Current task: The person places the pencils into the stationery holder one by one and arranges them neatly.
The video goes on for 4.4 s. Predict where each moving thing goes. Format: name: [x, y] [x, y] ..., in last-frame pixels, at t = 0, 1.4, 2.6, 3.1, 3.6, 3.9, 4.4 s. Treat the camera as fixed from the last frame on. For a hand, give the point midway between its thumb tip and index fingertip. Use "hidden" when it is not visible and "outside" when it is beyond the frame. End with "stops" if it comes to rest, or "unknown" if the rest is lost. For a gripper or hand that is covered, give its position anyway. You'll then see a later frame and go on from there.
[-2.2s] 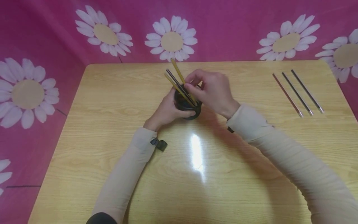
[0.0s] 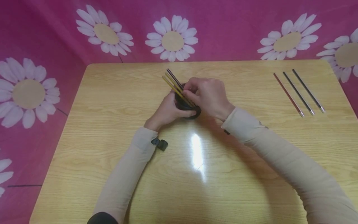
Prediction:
right hand: [187, 93] [237, 84] [277, 89] [281, 89] [285, 90] [286, 91] [283, 90]

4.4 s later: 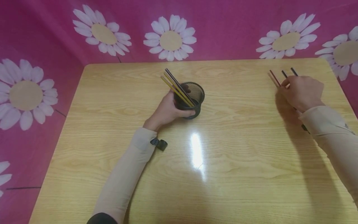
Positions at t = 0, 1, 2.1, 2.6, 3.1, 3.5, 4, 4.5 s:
red pencil: [284, 91] [250, 86] [217, 75] [203, 69] [194, 63] [188, 67] [183, 79] [177, 87]
right hand: [281, 89] [248, 83] [217, 74] [206, 70] [199, 66] [192, 69] [187, 81] [181, 89]

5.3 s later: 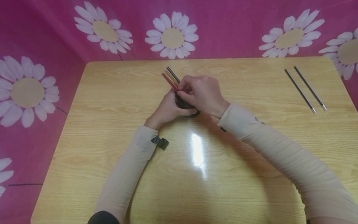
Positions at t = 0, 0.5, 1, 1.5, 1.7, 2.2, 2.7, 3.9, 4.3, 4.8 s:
right hand: [182, 92] [194, 83] [212, 79] [226, 79] [232, 79] [249, 82] [263, 83] [298, 87] [301, 90] [300, 92]

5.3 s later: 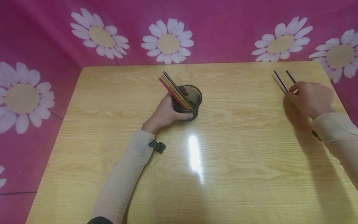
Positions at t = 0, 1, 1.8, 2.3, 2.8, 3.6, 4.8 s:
dark blue pencil: [289, 92] [254, 88] [226, 85] [212, 84] [194, 77] [183, 69] [179, 86]
right hand: [288, 95] [256, 90] [230, 88] [216, 88] [202, 85] [191, 77] [187, 91]

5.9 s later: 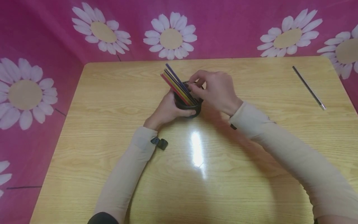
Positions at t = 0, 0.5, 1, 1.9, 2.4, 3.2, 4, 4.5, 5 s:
dark blue pencil: [309, 88] [309, 88] [309, 88] [309, 88] [309, 88] [309, 88] [314, 89] [309, 87] [295, 84]
right hand: [193, 85] [213, 78] [232, 79] [269, 78] [287, 79] [307, 85] [309, 90] [302, 89] [286, 87]

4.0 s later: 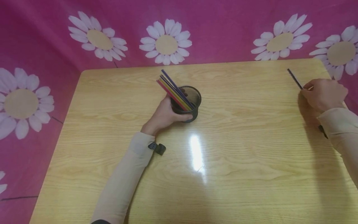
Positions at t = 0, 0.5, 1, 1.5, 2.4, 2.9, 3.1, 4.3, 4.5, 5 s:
dark blue pencil: [303, 90] [297, 87] [281, 84] [265, 86] [238, 89] [224, 88] [217, 87] [183, 72] [182, 69] [180, 72]
right hand: [303, 92] [296, 90] [280, 89] [266, 89] [241, 94] [229, 93] [222, 90] [192, 79] [190, 77] [188, 80]

